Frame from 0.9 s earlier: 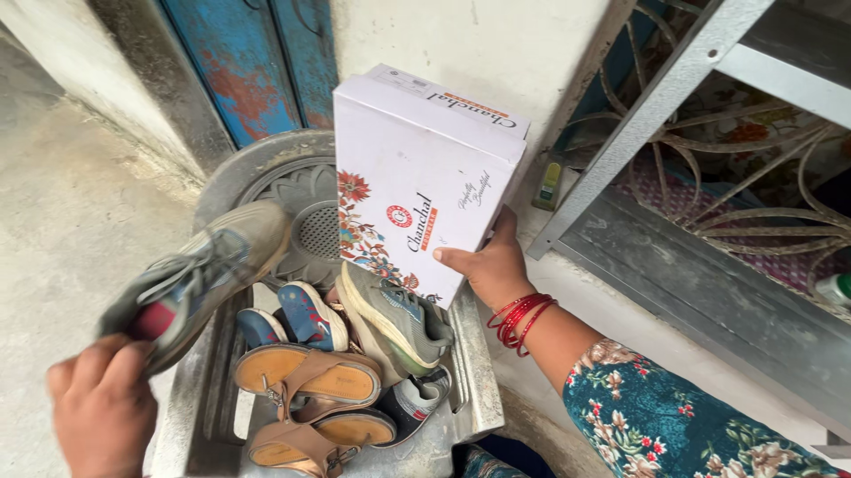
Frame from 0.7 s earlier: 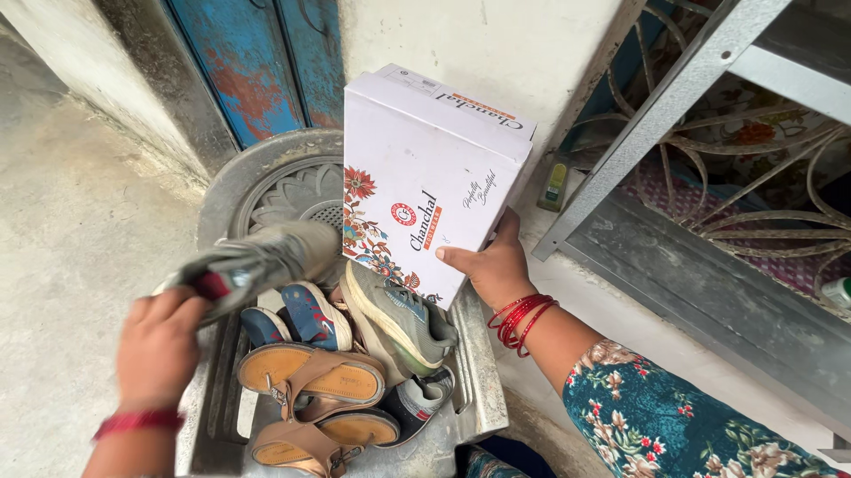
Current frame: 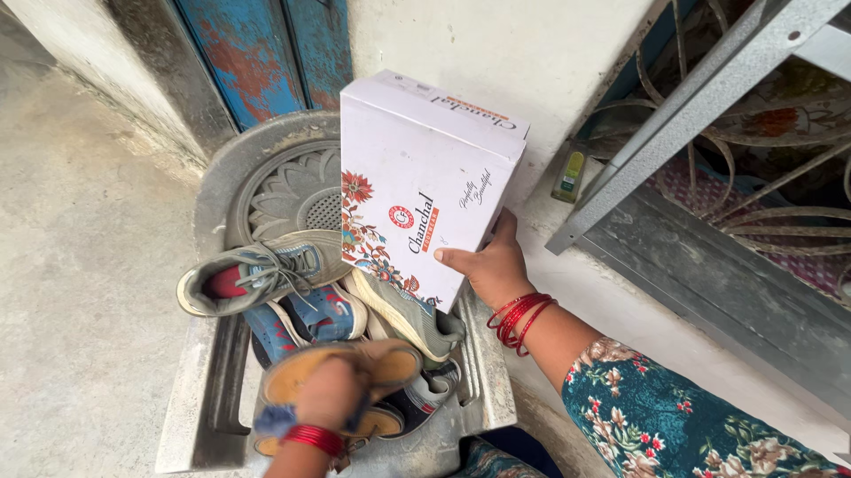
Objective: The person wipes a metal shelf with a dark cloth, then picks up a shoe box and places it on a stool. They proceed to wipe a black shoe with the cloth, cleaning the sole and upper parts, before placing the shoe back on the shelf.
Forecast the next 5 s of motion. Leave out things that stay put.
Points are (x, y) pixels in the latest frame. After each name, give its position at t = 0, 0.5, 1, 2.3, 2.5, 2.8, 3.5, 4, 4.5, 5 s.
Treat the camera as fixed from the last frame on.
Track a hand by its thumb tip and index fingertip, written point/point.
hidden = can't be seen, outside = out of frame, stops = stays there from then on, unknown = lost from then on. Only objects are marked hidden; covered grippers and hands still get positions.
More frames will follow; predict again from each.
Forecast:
white Chanchal shoe box: (425, 189) (427, 187) (446, 181) (458, 174) (451, 174) (407, 198) (417, 204) (420, 204) (409, 188) (420, 190)
grey lace-up sneaker with cream-green sole: (406, 316) (406, 316) (406, 316) (381, 281) (346, 282) (286, 174) (298, 177) (319, 179) stops
tan leather sandal: (340, 372) (347, 380) (317, 342) stops
dark blue cloth: (275, 420) (277, 427) (282, 374) (327, 357) (273, 365) (241, 323) (258, 324) (335, 364) (312, 356) (375, 350)
left hand: (359, 374)/(352, 373) (360, 395)/(353, 391) (379, 338)/(385, 322) (348, 310)/(339, 299) (302, 309)/(293, 300) (247, 281)/(231, 256) (238, 278)/(250, 257) (400, 344)/(401, 335) (406, 318)/(404, 321) (375, 313)/(381, 320)
right hand: (441, 254)/(489, 209) (442, 252)/(491, 207) (459, 250)/(513, 208) (477, 249)/(532, 202) (472, 247)/(525, 196) (444, 248)/(487, 199) (458, 248)/(514, 189) (448, 252)/(514, 183) (442, 259)/(509, 187) (441, 238)/(516, 184)

